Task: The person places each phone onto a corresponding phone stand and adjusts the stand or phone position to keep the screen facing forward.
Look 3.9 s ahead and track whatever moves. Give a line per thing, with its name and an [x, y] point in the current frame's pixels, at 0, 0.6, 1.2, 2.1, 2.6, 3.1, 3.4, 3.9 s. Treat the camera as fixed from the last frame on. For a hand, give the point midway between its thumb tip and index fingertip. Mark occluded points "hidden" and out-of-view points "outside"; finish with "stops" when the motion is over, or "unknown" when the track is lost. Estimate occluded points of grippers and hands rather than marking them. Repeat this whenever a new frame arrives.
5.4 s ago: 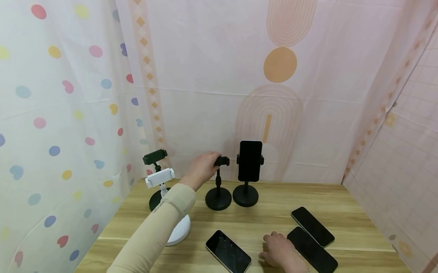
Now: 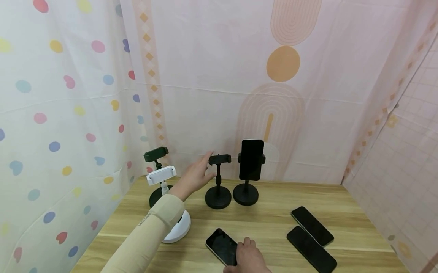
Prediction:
black smartphone with light metallic edge: [227, 249] [226, 249] [228, 249] [231, 227] [232, 216] [232, 207] [231, 202] [229, 195]
right hand: [222, 259] [223, 259] [226, 258] [227, 237] [226, 225] [224, 217] [223, 211] [219, 202]

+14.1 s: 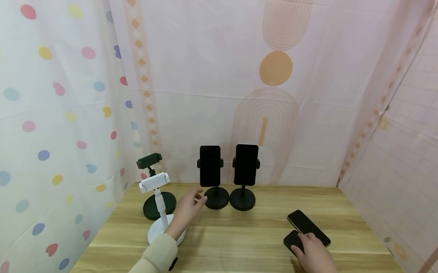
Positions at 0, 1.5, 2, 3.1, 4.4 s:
white phone stand: [161, 207] [161, 207] [161, 208] [167, 206] [205, 206]
left hand: [196, 192] [160, 227] [154, 213] [160, 211] [199, 210]
right hand: [283, 240] [281, 251] stops

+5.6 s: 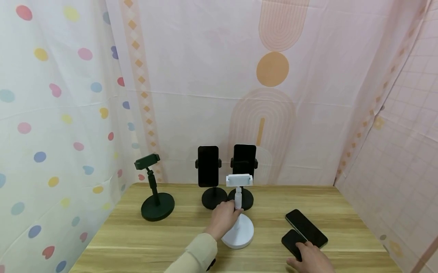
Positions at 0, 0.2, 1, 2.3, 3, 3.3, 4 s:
left hand: [229, 209] [232, 208] [232, 208] [232, 182] [233, 179] stops

